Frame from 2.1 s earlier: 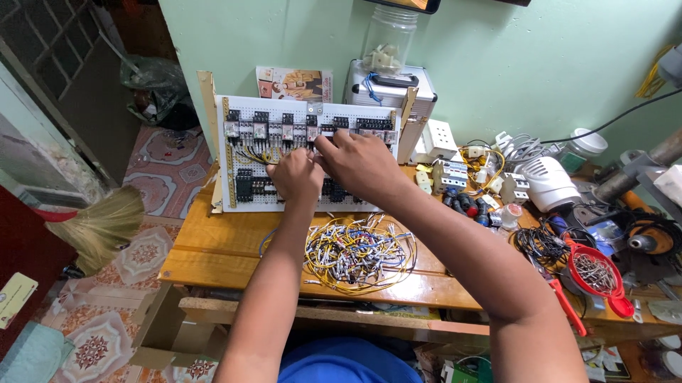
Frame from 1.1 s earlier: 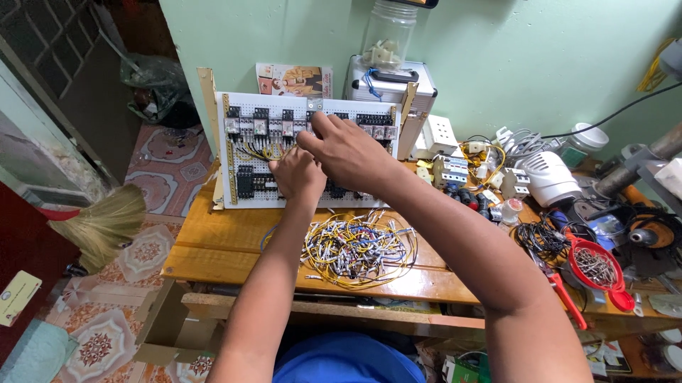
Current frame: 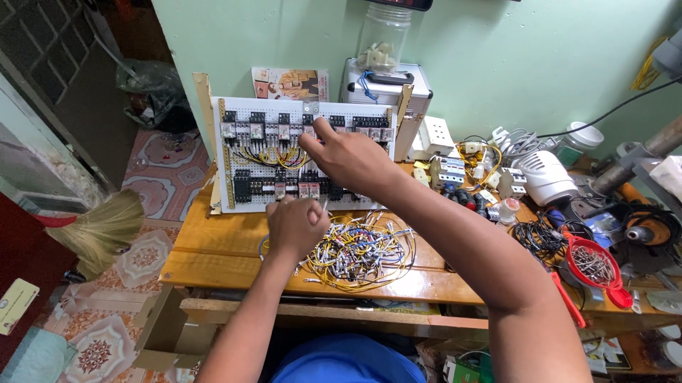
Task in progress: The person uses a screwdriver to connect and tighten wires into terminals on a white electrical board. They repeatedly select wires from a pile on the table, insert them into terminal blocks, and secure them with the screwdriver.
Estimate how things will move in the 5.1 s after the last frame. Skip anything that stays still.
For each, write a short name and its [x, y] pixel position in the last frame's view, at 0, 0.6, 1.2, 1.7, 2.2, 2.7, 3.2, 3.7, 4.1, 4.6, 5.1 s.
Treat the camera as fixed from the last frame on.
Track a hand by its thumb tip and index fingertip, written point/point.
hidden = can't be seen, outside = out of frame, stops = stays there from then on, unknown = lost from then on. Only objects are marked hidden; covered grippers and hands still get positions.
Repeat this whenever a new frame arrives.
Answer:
orange and blue screwdriver: [318, 141] [316, 146] [315, 147] hidden hidden hidden [324, 160] [322, 155] stops
left hand: [322, 218]/[319, 225] [301, 216]/[297, 210] [251, 189]/[244, 174] [236, 180]/[225, 171] [221, 171]/[219, 170] [211, 171]/[217, 179] [204, 175]/[208, 177] [313, 171]/[307, 167] [307, 171]/[303, 171] stops
right hand: [323, 152]/[309, 143] [321, 157]/[306, 144] [323, 160]/[307, 153] [320, 160]/[316, 147] [322, 158]/[309, 149] [313, 161]/[310, 154] [323, 164]/[330, 158] [326, 159]/[329, 152] [309, 171]/[321, 155] [318, 171]/[310, 159] [332, 165]/[318, 163]

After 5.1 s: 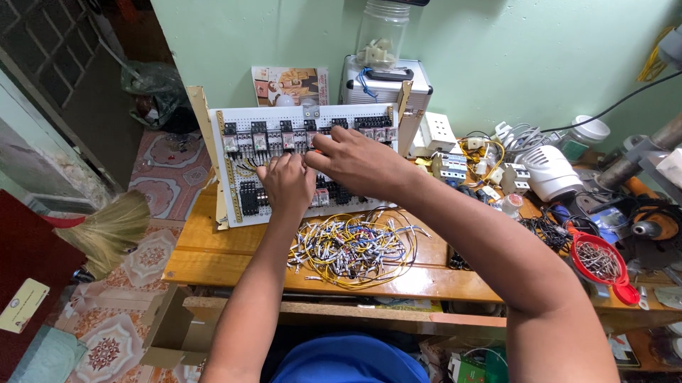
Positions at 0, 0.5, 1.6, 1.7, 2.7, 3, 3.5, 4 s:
orange and blue screwdriver: [315, 153] [316, 148] hidden hidden hidden hidden [330, 162] hidden
left hand: [304, 169]/[301, 171] [305, 170]/[304, 171] [424, 281]/[426, 255] [455, 299]/[469, 269] [479, 313]/[488, 303] [480, 316]/[483, 316] [357, 211]/[356, 207] [312, 168]/[306, 169]
right hand: [330, 161]/[316, 159] [308, 164]/[310, 152] [318, 157]/[312, 147] [311, 156]/[315, 148] [321, 161]/[310, 151] [316, 166]/[313, 160] [330, 165]/[332, 156] [332, 166]/[329, 164]

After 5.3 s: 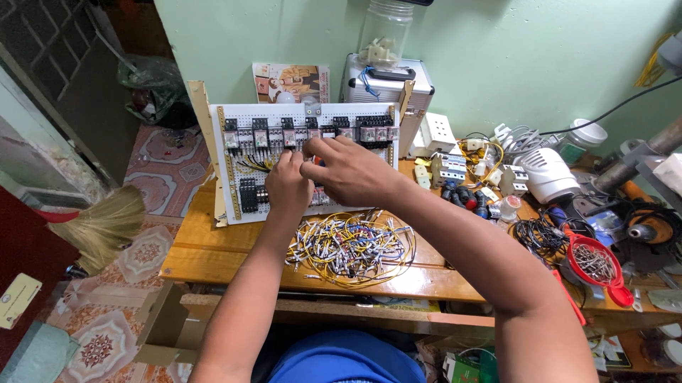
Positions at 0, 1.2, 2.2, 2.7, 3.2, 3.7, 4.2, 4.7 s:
orange and blue screwdriver: [317, 161] [316, 156] [325, 153] [329, 152] hidden hidden hidden hidden
right hand: [324, 176]/[304, 168] [321, 160]/[321, 151] [322, 164]/[319, 154] [326, 166]/[319, 153] [324, 163]/[324, 155] [320, 156]/[326, 155] [320, 157]/[323, 157] [313, 162]/[306, 143]

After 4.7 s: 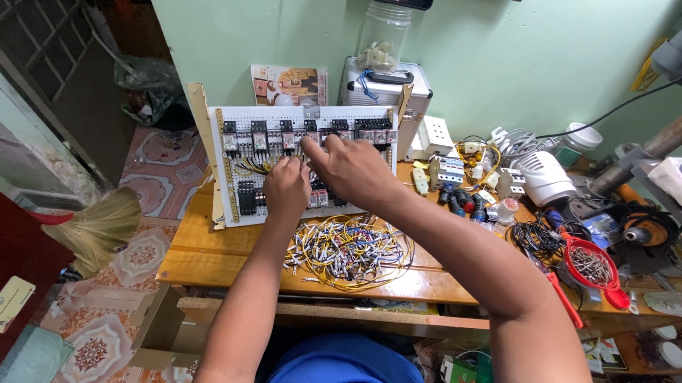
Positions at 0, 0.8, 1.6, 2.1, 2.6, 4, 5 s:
left hand: [305, 169]/[302, 173] [306, 170]/[300, 172] [298, 178]/[292, 178] [300, 178]/[289, 190] [301, 175]/[296, 172] [303, 173]/[300, 176] [315, 162]/[318, 158]
right hand: [313, 163]/[306, 144] [326, 165]/[310, 159] [315, 178]/[306, 174] [312, 166]/[309, 157] [321, 165]/[310, 156] [319, 168]/[315, 162] [344, 203]/[350, 194]

